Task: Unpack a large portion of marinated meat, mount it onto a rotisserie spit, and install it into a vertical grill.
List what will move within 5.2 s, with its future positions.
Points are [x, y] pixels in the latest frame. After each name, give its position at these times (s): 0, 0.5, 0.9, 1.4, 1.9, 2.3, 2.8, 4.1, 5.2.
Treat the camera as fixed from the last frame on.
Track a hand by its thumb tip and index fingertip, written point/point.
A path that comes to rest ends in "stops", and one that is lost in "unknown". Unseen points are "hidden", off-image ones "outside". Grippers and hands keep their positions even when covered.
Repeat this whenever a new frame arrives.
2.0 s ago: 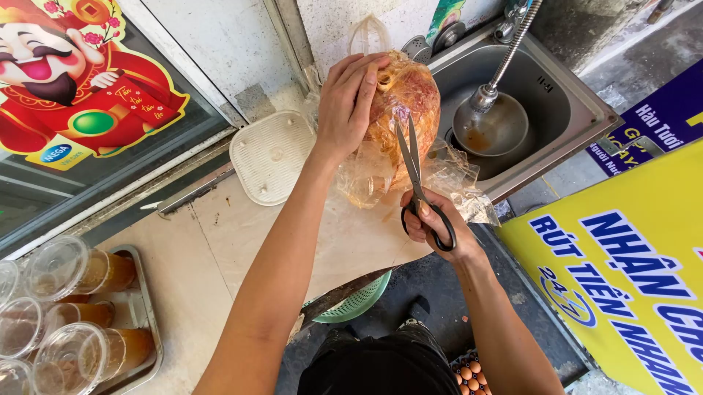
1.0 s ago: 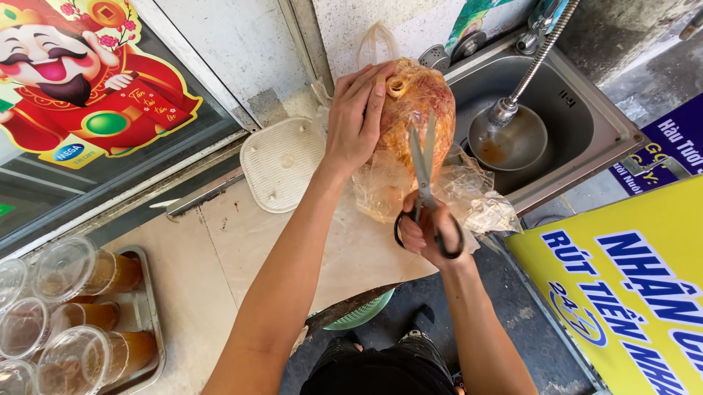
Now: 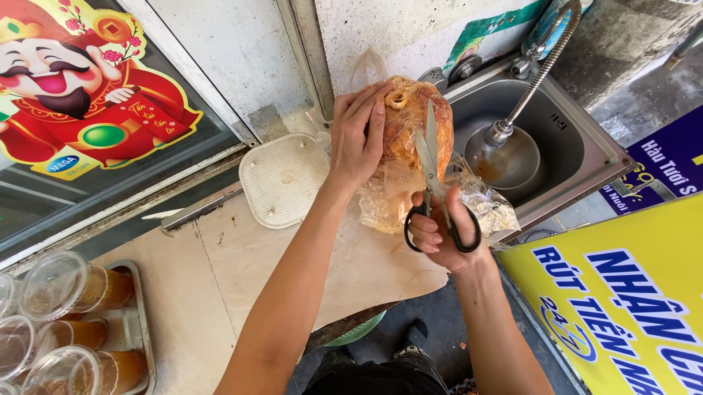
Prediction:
plastic-wrapped marinated meat: [409, 134] [409, 137] [405, 133] [400, 130] [402, 128] [409, 146] [411, 159] [417, 164] [420, 163]
black-handled scissors: [435, 189] [438, 189] [434, 178] [438, 170] [432, 156] [448, 249] [343, 256] [333, 253] [333, 253]
left hand: [380, 103]/[388, 85] [408, 159]/[381, 78] [403, 158]/[384, 82] [399, 160]/[379, 82] [399, 157]/[381, 82] [406, 182]/[396, 93] [424, 176]/[396, 112] [415, 128]/[404, 104] [403, 129]/[406, 108]
right hand: [458, 188]/[419, 203] [424, 210]/[427, 197] [454, 181]/[420, 194] [414, 178]/[427, 172] [428, 162]/[421, 180] [451, 289]/[442, 275] [347, 276]/[343, 254] [428, 160]/[429, 121] [436, 132]/[435, 110]

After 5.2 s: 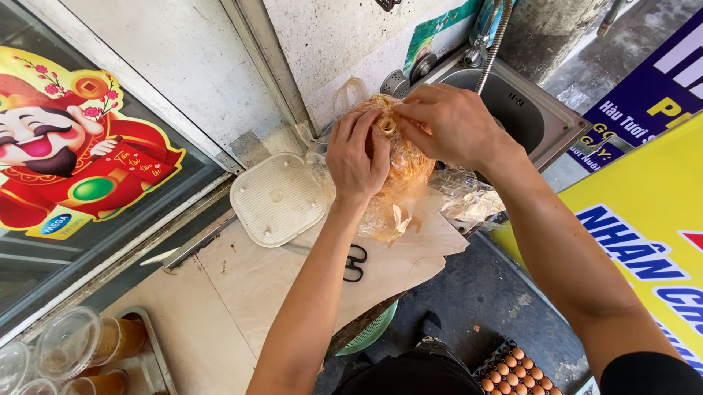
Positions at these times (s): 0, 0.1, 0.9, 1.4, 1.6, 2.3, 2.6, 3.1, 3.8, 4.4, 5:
plastic-wrapped marinated meat: [398, 156] [398, 154] [402, 148] [414, 145] [413, 150] [387, 164] [385, 162] [378, 161] [394, 160] [402, 154] [403, 154]
left hand: [377, 128]/[376, 110] [376, 129]/[376, 110] [402, 135]/[392, 110] [397, 128]/[395, 106] [404, 127]/[395, 109] [361, 136]/[368, 121] [353, 139]/[366, 119] [349, 143]/[364, 123] [409, 166]/[394, 143] [404, 157]/[400, 152] [419, 167]/[410, 143]
right hand: [406, 126]/[401, 107] [406, 123]/[401, 105] [440, 77]/[433, 85] [469, 91]/[479, 74] [474, 127]/[482, 106] [391, 160]/[412, 164] [383, 156]/[398, 154] [380, 158]/[391, 157] [431, 184]/[431, 168] [434, 146]/[430, 155] [444, 148]/[433, 151]

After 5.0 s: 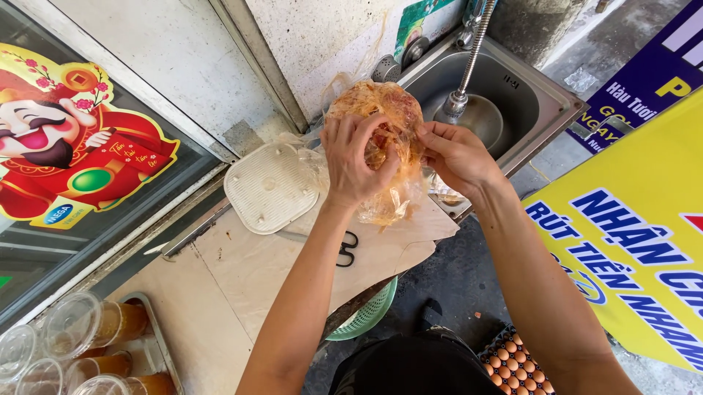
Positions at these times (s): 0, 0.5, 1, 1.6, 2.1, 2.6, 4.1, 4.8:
black-handled scissors: [339, 247] [339, 247] [339, 247] [339, 247] [339, 247] [325, 254] [407, 197] [426, 180]
left hand: [395, 148]/[385, 124] [392, 149]/[387, 135] [408, 146]/[401, 139] [397, 139]/[399, 130] [398, 132]/[397, 122] [384, 146]/[401, 120] [378, 120]/[385, 102] [396, 118]/[384, 103]
right hand: [423, 129]/[413, 132] [430, 120]/[420, 124] [411, 145]/[417, 122] [408, 133]/[414, 121] [359, 245]/[350, 233] [345, 269]/[329, 236] [409, 209]/[391, 212] [449, 185]/[411, 191]

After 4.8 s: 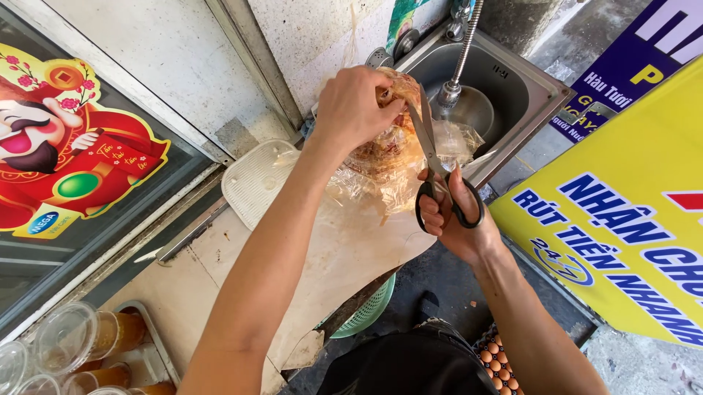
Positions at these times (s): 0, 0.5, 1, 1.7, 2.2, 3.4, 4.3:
plastic-wrapped marinated meat: [379, 134] [386, 140] [394, 143] [396, 135] [397, 128] [393, 130] [394, 122]
black-handled scissors: [436, 167] [448, 173] [461, 155] [435, 163] [438, 155] [456, 132] [465, 171]
left hand: [402, 107]/[388, 92] [392, 98]/[387, 105] [396, 96]/[408, 85] [405, 96]/[411, 93] [399, 91]/[403, 69] [373, 83]/[366, 78] [403, 91]/[382, 72]
right hand: [462, 169]/[422, 179] [465, 173]/[428, 184] [504, 149]/[446, 160] [447, 154]/[416, 168] [446, 146]/[408, 168] [459, 132]/[436, 151] [475, 193]/[451, 192]

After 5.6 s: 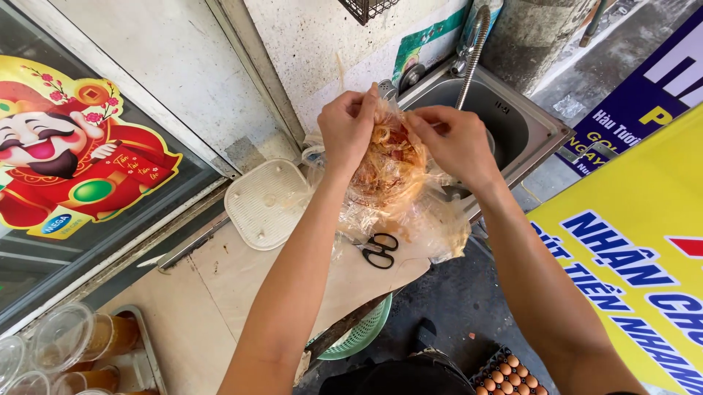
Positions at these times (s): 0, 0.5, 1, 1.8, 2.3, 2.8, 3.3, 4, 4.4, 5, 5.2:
plastic-wrapped marinated meat: [387, 165] [390, 167] [385, 169] [370, 173] [376, 178] [375, 177] [374, 174] [393, 156] [413, 134] stops
black-handled scissors: [370, 247] [370, 247] [370, 247] [370, 247] [370, 247] [370, 247] [370, 247] [375, 247] [371, 256] [458, 141] [443, 132]
left hand: [377, 90]/[375, 106] [380, 97]/[377, 110] [364, 99]/[366, 111] [375, 142]/[362, 125] [365, 128]/[363, 119] [335, 133]/[360, 121] [333, 133]/[356, 120] [375, 118]/[378, 119] [404, 104]/[390, 101] [385, 86]/[376, 102] [384, 88]/[378, 96]
right hand: [411, 119]/[412, 118] [390, 105]/[394, 113] [388, 115]/[419, 141] [331, 112]/[349, 116] [378, 153]/[390, 143] [375, 140]/[386, 143] [375, 148]/[372, 152] [380, 261]/[369, 244] [397, 256]/[379, 236] [503, 113]/[477, 153] [481, 98]/[481, 133]

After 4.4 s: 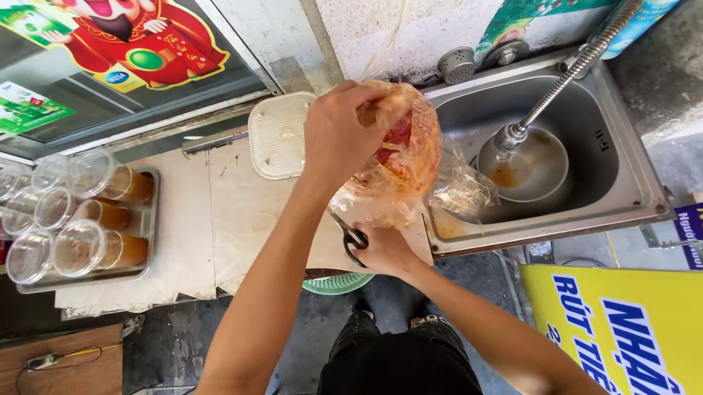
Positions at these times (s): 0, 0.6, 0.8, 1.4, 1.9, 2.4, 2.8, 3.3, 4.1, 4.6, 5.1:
plastic-wrapped marinated meat: [393, 145] [393, 149] [393, 149] [360, 141] [358, 149] [358, 149] [355, 152] [370, 141] [375, 147] [372, 151] [369, 155]
black-handled scissors: [348, 234] [469, 171] [456, 152] [432, 141] [418, 139] [415, 135] [423, 137] [439, 147] [449, 137] [431, 165] [413, 130]
left hand: [396, 105]/[385, 94] [385, 74]/[370, 88] [381, 76]/[373, 83] [377, 132]/[375, 115] [326, 115]/[330, 113] [311, 105]/[317, 106] [350, 97]/[336, 105] [351, 106]/[329, 97] [350, 81]/[345, 79] [365, 83]/[356, 87] [366, 98]/[361, 100]
right hand: [359, 250]/[355, 221] [505, 173]/[460, 199] [491, 139]/[474, 181] [441, 118]/[421, 160] [407, 131]/[398, 162] [400, 139]/[394, 162] [415, 135]/[399, 164] [437, 157]/[425, 178] [427, 147]/[442, 140] [462, 169]/[413, 200] [427, 115]/[393, 154]

